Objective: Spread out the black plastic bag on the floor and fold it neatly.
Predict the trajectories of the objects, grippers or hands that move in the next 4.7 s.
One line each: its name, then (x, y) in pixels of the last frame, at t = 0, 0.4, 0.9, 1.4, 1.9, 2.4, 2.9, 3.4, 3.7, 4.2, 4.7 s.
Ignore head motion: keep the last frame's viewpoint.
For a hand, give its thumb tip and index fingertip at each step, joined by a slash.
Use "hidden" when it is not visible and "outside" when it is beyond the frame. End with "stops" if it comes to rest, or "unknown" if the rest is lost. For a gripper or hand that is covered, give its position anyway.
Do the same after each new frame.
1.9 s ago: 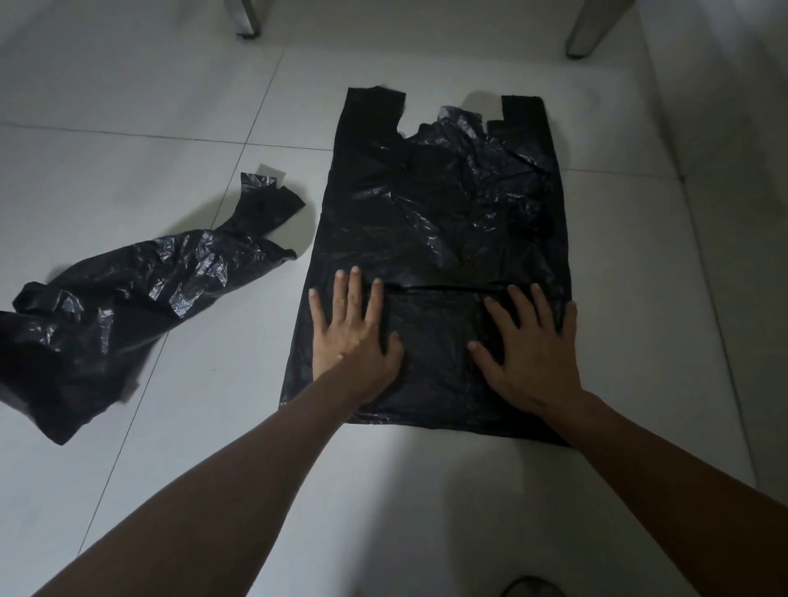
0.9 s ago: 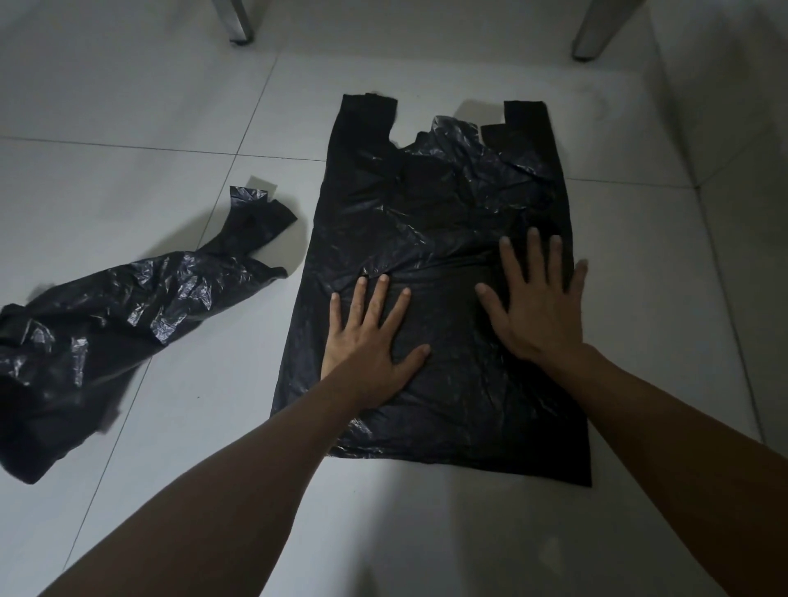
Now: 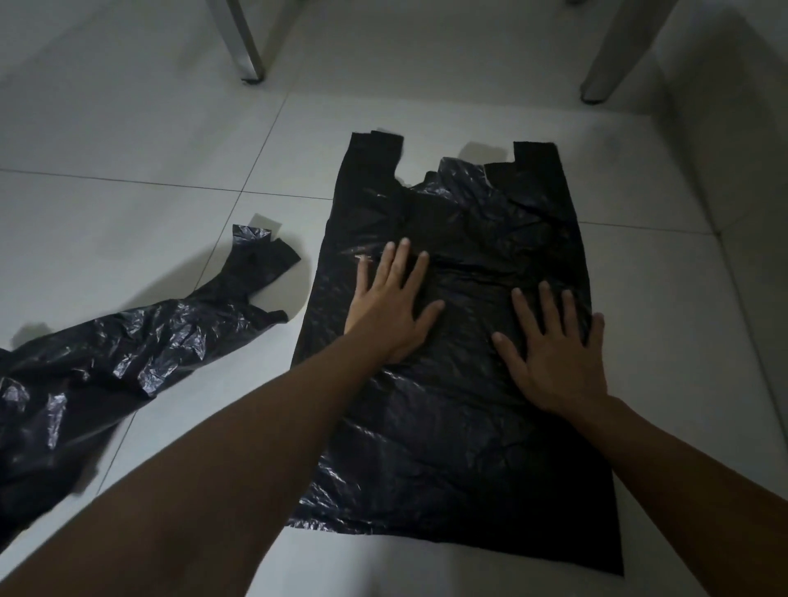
black plastic bag: (449, 345) (448, 348) (448, 349) (446, 340) (452, 330) (455, 313) (454, 304) (452, 305) (454, 305) (453, 300) (447, 290)
left hand: (440, 300)/(421, 250) (430, 306)/(411, 258) (434, 298)/(411, 251) (416, 225)/(382, 183) (429, 249)/(410, 208) (430, 247)/(408, 206) (428, 247)/(408, 205) (428, 247)/(408, 205) (429, 246)/(409, 205) (429, 248)/(408, 205) (438, 198)/(422, 162)
right hand: (498, 334)/(519, 288) (486, 293)/(508, 255) (501, 271)/(524, 235) (500, 271)/(524, 234) (482, 238)/(496, 206) (527, 178)/(547, 167) (556, 152)/(564, 152) (568, 128)/(604, 123) (503, 206)/(542, 181) (478, 222)/(509, 190) (479, 222)/(510, 192)

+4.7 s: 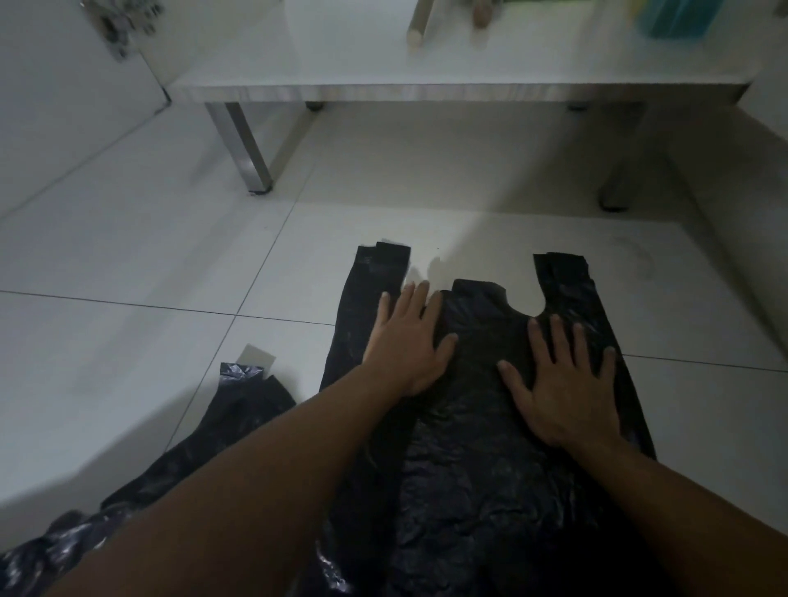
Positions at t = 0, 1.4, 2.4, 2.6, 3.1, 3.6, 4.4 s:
black plastic bag: (470, 437) (480, 491) (478, 545) (478, 543) (468, 547) (465, 588) (465, 588)
black plastic bag: (166, 474) (166, 474) (166, 474) (166, 474) (166, 474) (166, 474) outside
left hand: (455, 332)/(435, 287) (484, 399)/(437, 340) outside/(415, 531) outside/(407, 538) outside outside outside
right hand: (506, 360)/(538, 318) (506, 366)/(536, 319) outside/(565, 549) outside/(562, 560) outside outside (34, 578)/(58, 568)

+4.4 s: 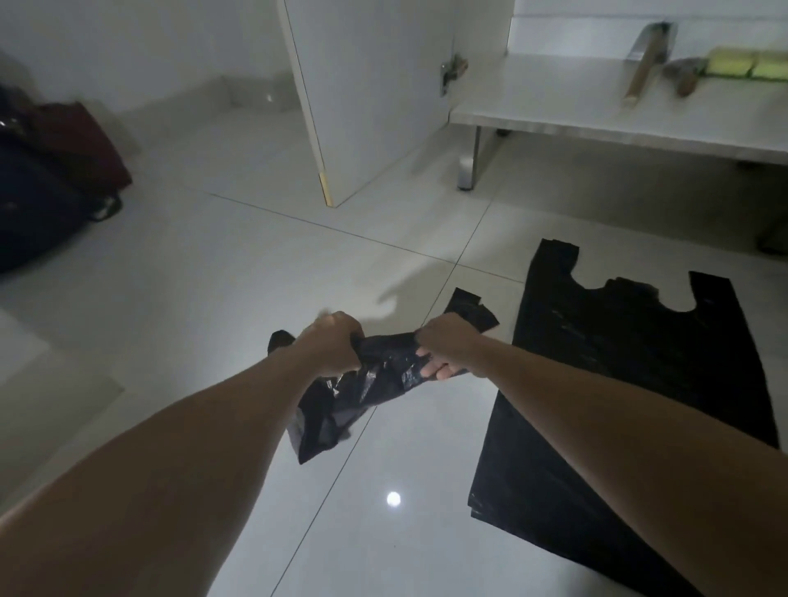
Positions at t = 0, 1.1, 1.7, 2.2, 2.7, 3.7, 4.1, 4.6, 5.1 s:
black plastic bag: (369, 369) (514, 281) (656, 187) (677, 252) (611, 375) (600, 401) (608, 404) (601, 398) (601, 402)
left hand: (355, 363)/(359, 351) (505, 272)/(493, 272) (611, 127)/(612, 129) (595, 315)/(607, 306) (520, 449)/(533, 436) (473, 499)/(500, 488) (582, 481)/(590, 455) (595, 497)/(557, 422) (608, 516)/(561, 424)
right hand: (422, 341)/(418, 347) (540, 323)/(569, 273) outside outside (785, 541)/(747, 495) outside/(753, 567) (742, 535)/(720, 483) (661, 521)/(687, 470) (675, 536)/(714, 490)

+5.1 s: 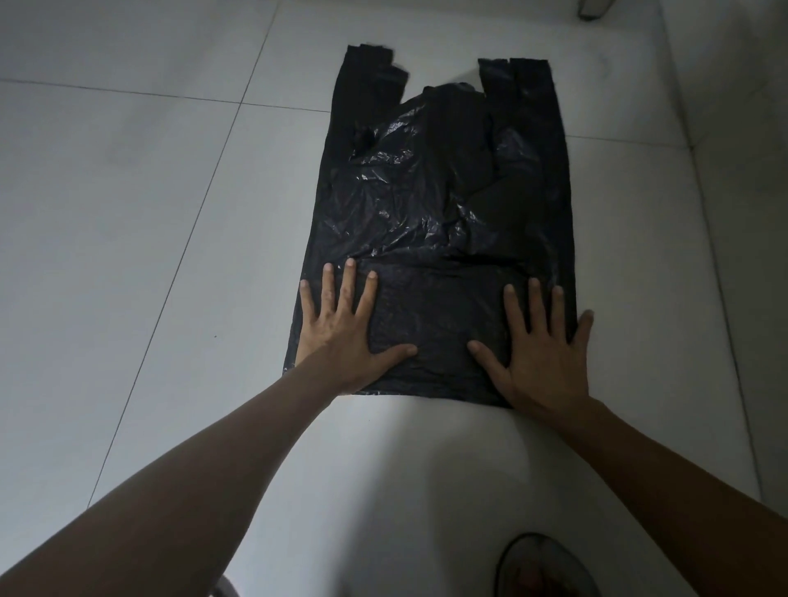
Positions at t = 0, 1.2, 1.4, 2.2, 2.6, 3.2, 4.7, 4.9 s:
left hand: (414, 343)/(371, 268) (421, 286)/(389, 231) (443, 253)/(382, 196) (443, 258)/(367, 206) (424, 244)/(367, 208) (350, 143)/(346, 133) (409, 192)/(389, 147) (399, 184)/(357, 138)
right hand: (475, 340)/(512, 287) (473, 281)/(492, 248) (506, 175)/(521, 160) (558, 96)/(580, 102) (477, 226)/(505, 188) (444, 225)/(469, 185) (477, 181)/(504, 147) (476, 180)/(506, 147)

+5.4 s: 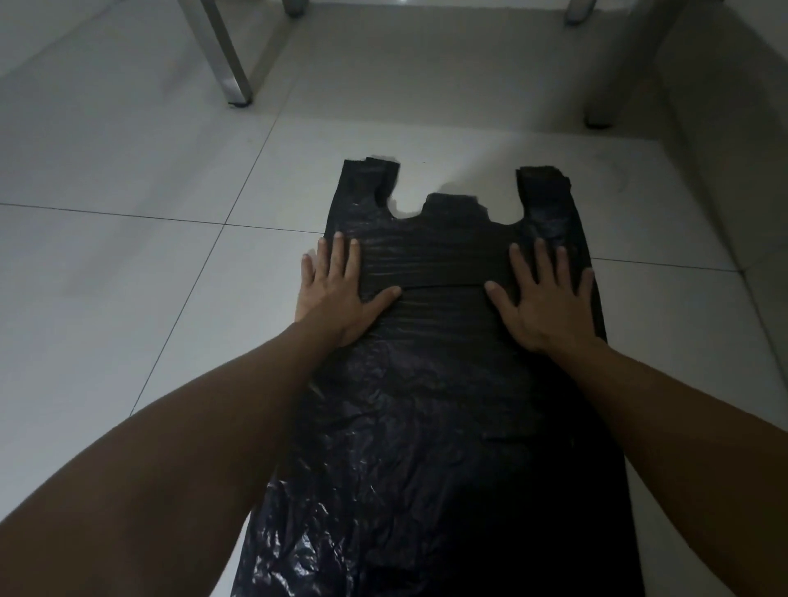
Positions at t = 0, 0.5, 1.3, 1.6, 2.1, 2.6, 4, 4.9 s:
black plastic bag: (449, 382) (451, 385) (446, 406) (446, 413) (443, 420) (451, 408) (453, 355) (441, 326)
left hand: (398, 287)/(356, 238) (406, 308)/(365, 253) (379, 478)/(344, 400) (370, 508)/(344, 429) (400, 569)/(371, 471) (419, 442)/(400, 374) (413, 266)/(374, 222) (372, 231)/(376, 213)
right hand: (491, 283)/(517, 245) (501, 308)/(527, 258) (504, 508)/(524, 434) (514, 546)/(535, 462) outside/(520, 499) (497, 423)/(506, 358) (492, 268)/(514, 229) (489, 276)/(520, 241)

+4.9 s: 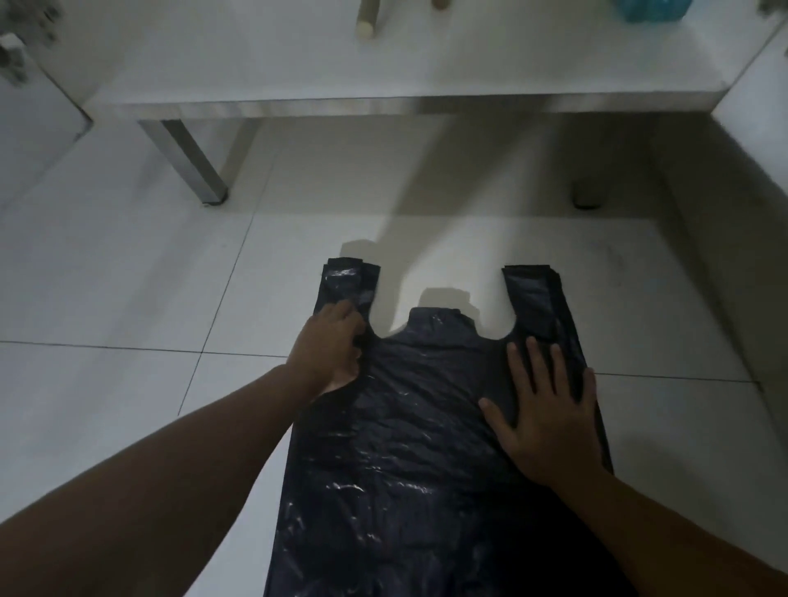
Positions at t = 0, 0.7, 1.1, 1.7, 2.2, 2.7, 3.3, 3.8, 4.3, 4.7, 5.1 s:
black plastic bag: (437, 462) (437, 450) (444, 455) (442, 458) (443, 536) outside outside outside (448, 581) (448, 580) (448, 591)
left hand: (357, 351)/(361, 327) (359, 353)/(351, 270) (341, 293)/(351, 247) (331, 296)/(334, 282) (304, 371)/(309, 364) (303, 544)/(306, 524) outside/(305, 546) (377, 466)/(354, 392) (391, 469)/(369, 394) (389, 463)/(363, 388) (380, 461)/(355, 387)
right hand: (485, 401)/(515, 353) (495, 332)/(531, 288) (533, 312)/(525, 255) (545, 304)/(537, 292) (590, 378)/(581, 363) (577, 563)/(576, 538) outside/(578, 558) (506, 477)/(534, 404) (500, 452)/(527, 392) stops

